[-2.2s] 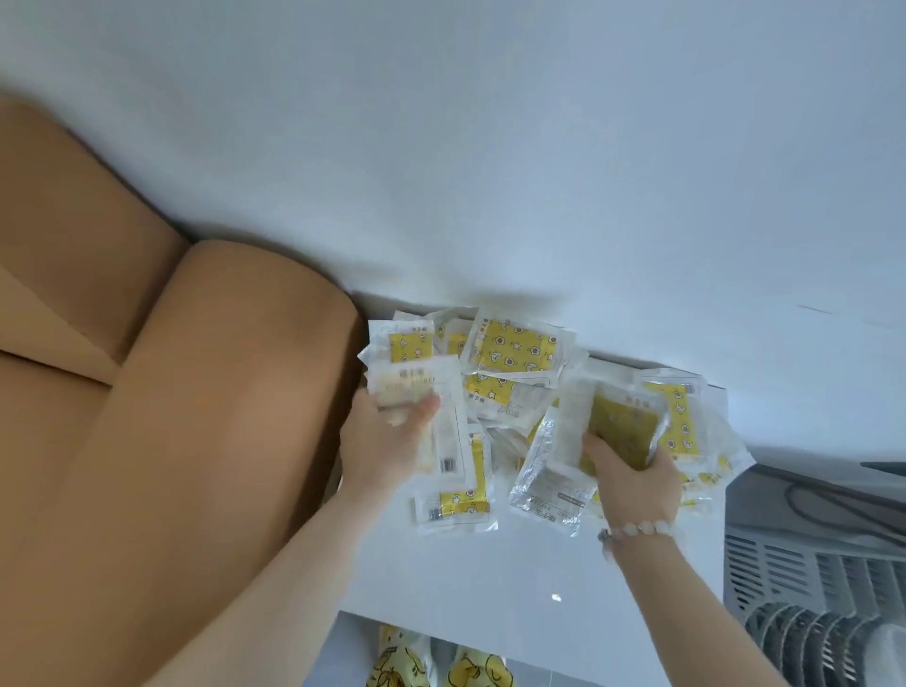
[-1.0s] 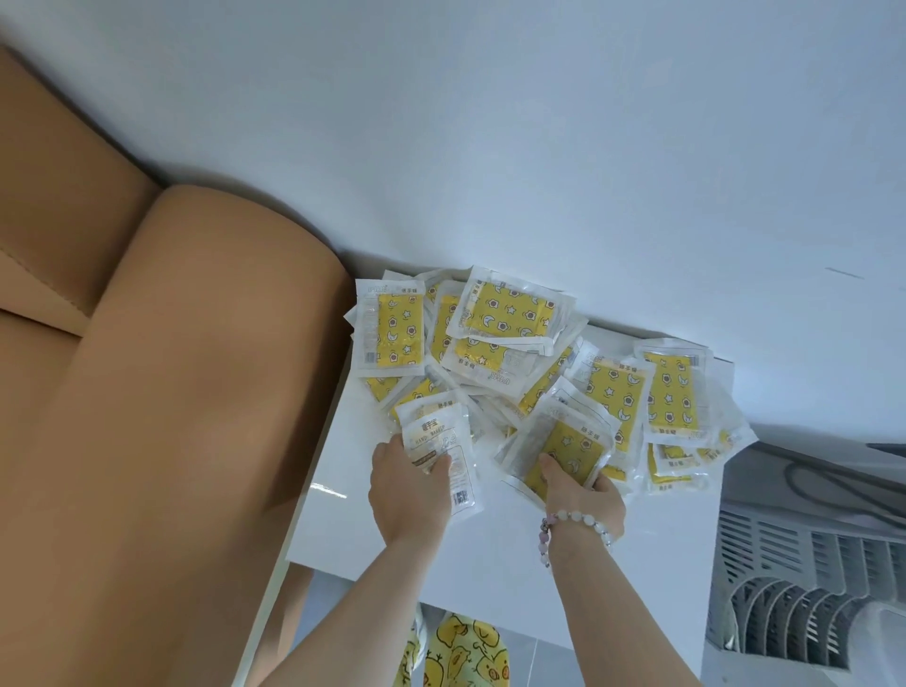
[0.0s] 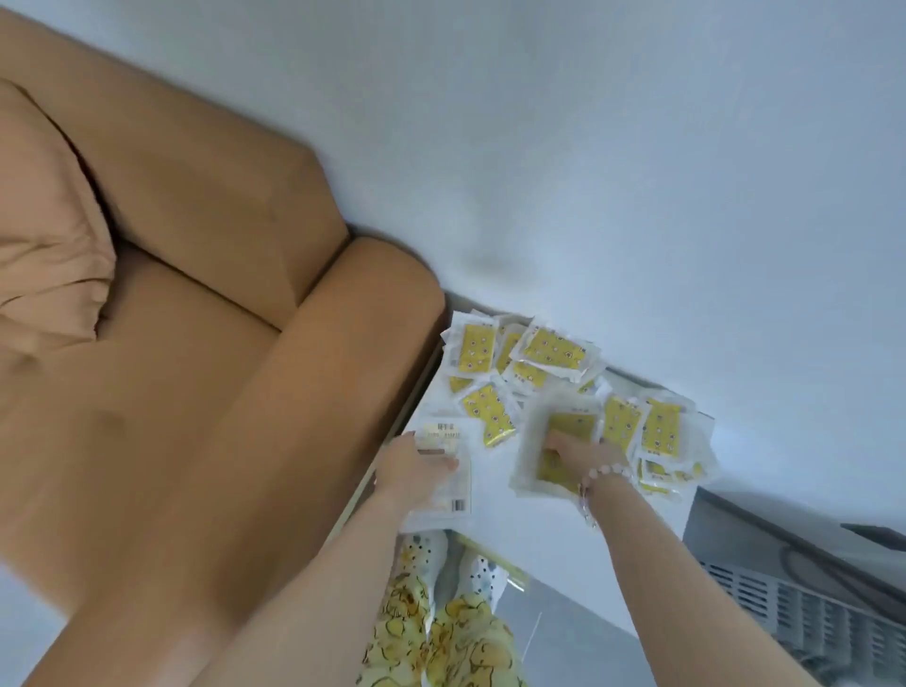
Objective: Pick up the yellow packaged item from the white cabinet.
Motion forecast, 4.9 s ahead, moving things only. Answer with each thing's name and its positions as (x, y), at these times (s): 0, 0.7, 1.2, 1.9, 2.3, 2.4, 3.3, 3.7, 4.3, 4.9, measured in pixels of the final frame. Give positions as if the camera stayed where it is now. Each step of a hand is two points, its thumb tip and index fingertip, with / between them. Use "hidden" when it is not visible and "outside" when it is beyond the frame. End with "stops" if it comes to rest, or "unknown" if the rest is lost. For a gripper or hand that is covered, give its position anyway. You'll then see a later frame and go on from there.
stack of packets with white printed back: (439, 472) outside outside outside outside outside outside outside outside outside
stack of yellow packets: (562, 446) (46, 684) outside outside outside outside outside outside outside outside
left hand: (453, 461)/(448, 449) outside outside outside outside outside outside outside outside outside
right hand: (531, 437)/(556, 452) outside outside outside outside outside outside outside outside outside

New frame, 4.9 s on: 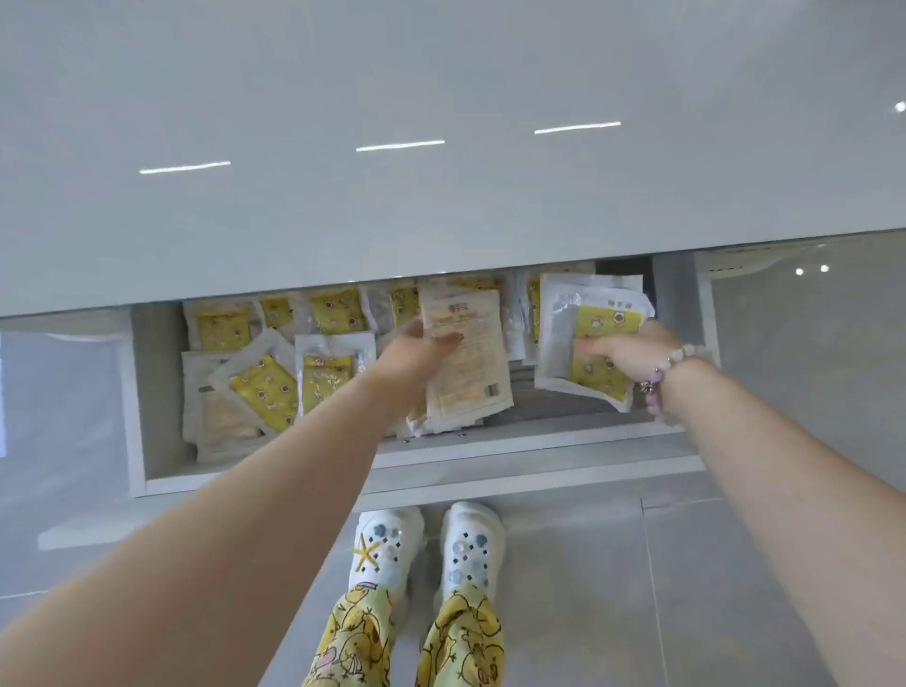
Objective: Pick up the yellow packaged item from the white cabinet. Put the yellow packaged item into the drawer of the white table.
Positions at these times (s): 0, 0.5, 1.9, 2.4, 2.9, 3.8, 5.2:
stack of packets with white printed back: (464, 354) (497, 373) (492, 377) (486, 405) (486, 405) hidden hidden
stack of yellow packets: (595, 340) (578, 370) (573, 374) (587, 433) (587, 433) hidden hidden
left hand: (455, 337)/(451, 328) (489, 356)/(483, 346) (497, 428)/(487, 400) unknown
right hand: (570, 335)/(601, 350) (569, 370)/(590, 376) (536, 418)/(554, 421) unknown

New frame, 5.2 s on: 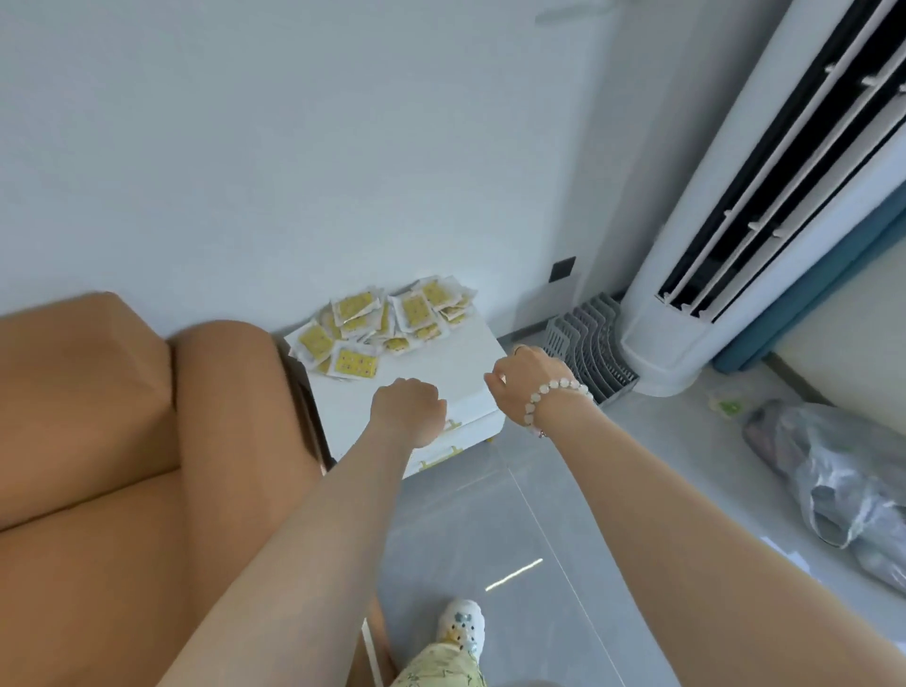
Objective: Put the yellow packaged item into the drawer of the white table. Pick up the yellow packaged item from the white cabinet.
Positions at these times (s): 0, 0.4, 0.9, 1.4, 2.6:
left hand: (433, 391)/(418, 417) (430, 328)/(415, 350) (389, 320)/(385, 340) (397, 320)/(396, 326) (452, 305)/(450, 301)
right hand: (492, 362)/(501, 377) (490, 288)/(496, 309) (449, 274)/(455, 289) (437, 282)/(450, 277) (445, 311)/(442, 323)

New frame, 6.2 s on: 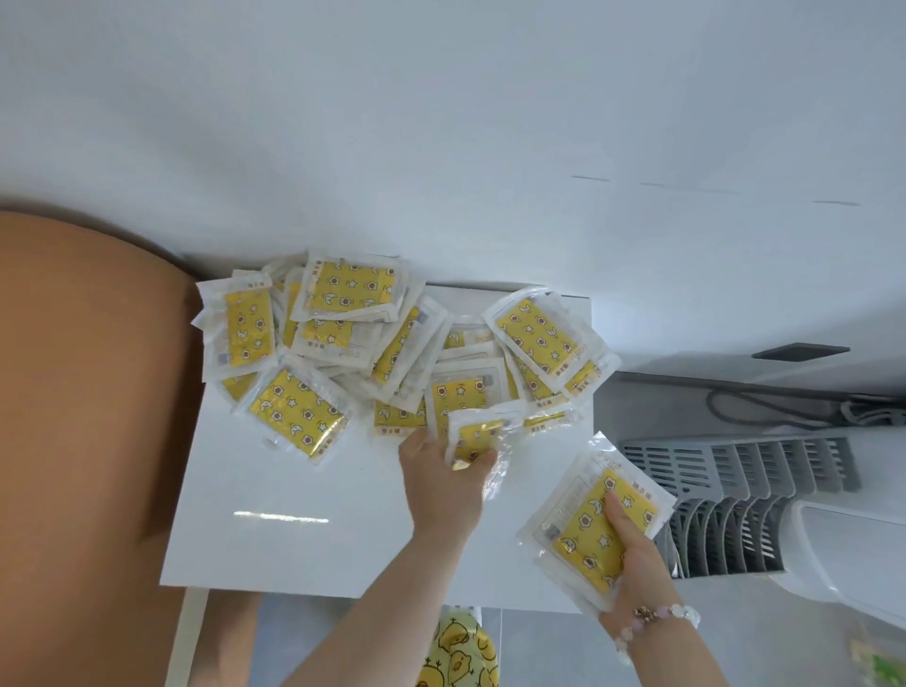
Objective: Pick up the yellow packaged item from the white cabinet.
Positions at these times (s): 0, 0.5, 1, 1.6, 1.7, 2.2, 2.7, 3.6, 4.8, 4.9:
stack of yellow packets: hidden hidden (612, 553) (411, 517) (305, 553) hidden hidden hidden hidden hidden
stack of yellow packets: (474, 419) (477, 410) (479, 478) outside outside hidden hidden hidden hidden hidden
left hand: (494, 447)/(474, 443) (488, 426)/(464, 423) (493, 473)/(472, 387) (167, 576)/(154, 551) (36, 676)/(18, 656) unknown

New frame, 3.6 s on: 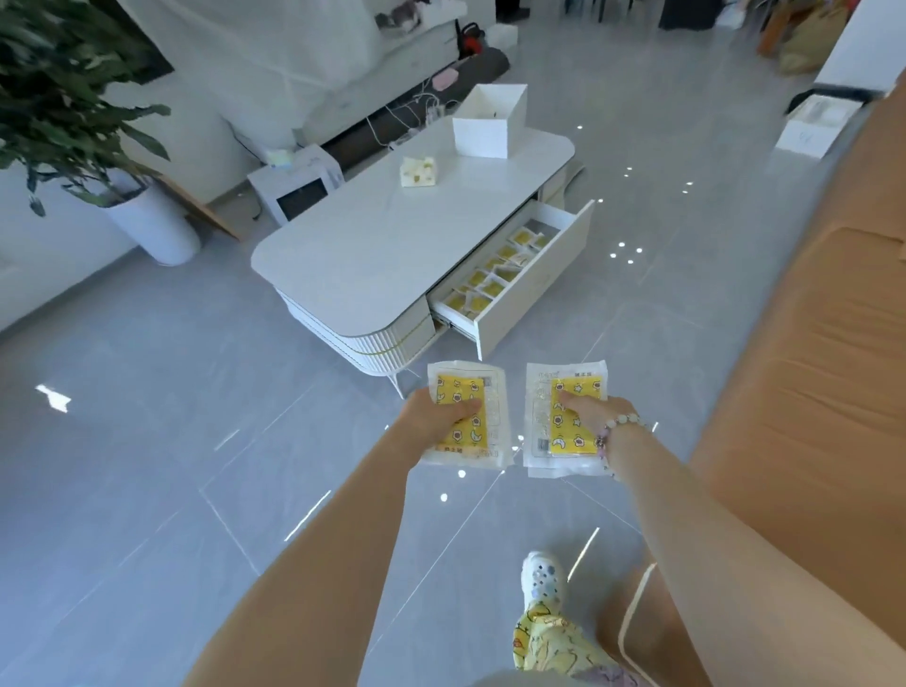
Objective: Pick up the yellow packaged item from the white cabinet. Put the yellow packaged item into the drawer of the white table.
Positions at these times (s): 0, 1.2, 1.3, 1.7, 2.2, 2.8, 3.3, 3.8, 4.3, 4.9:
stack of yellow packets: (568, 418) (574, 192) (574, 175) (567, 163) (572, 137) (574, 170) (578, 187) (587, 208) (571, 179) (543, 197)
stack of yellow packets: (466, 414) (512, 225) (507, 220) (509, 203) (529, 194) (537, 216) (542, 226) (537, 226) (535, 195) (535, 195)
left hand: (477, 400)/(474, 399) (518, 223)/(513, 228) (513, 214)/(505, 223) (508, 201)/(510, 209) (525, 197)/(527, 203) (533, 219)/(530, 228) (538, 229)/(536, 237) (529, 231)/(524, 232) (552, 191)/(562, 200) (542, 214)/(528, 227)
right hand: (555, 390)/(566, 416) (567, 206)/(576, 225) (570, 191)/(575, 208) (558, 180)/(574, 201) (571, 160)/(582, 172) (580, 193)/(582, 192) (588, 209)/(589, 208) (599, 229)/(597, 221) (580, 202)/(575, 201) (562, 201)/(562, 203)

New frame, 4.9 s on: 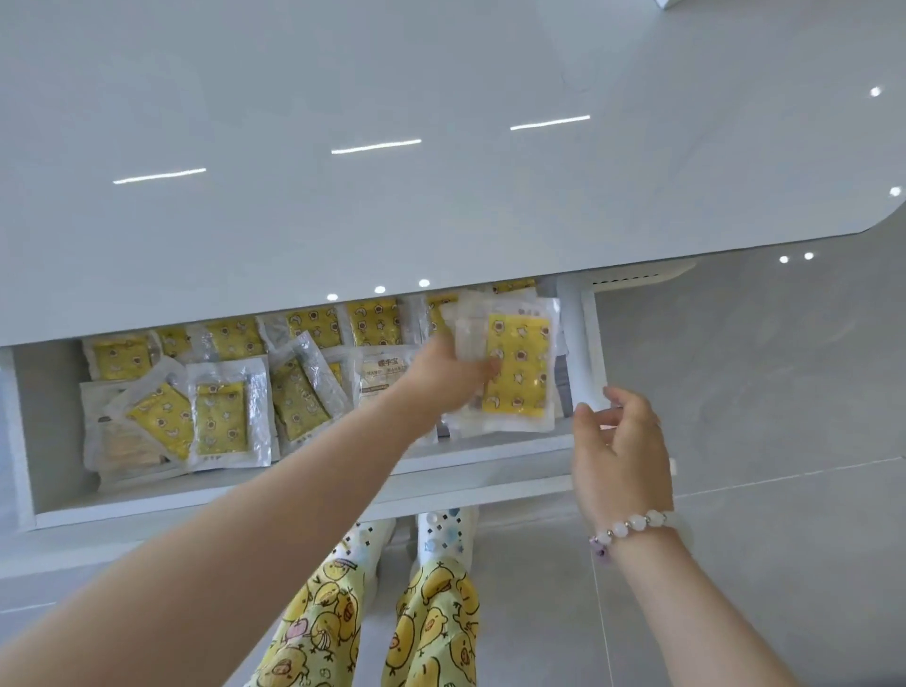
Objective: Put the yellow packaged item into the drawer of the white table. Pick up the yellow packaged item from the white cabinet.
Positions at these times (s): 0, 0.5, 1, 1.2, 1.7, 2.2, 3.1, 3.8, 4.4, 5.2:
stack of yellow packets: (507, 364) (535, 377) (543, 378) (543, 378) hidden hidden hidden hidden hidden hidden
left hand: (503, 358)/(457, 328) (515, 377)/(498, 354) (497, 413)/(484, 409) (451, 321)/(430, 336) unknown
right hand: (581, 398)/(596, 380) (560, 420)/(570, 395) (599, 399)/(588, 376) (659, 282)/(617, 286) unknown

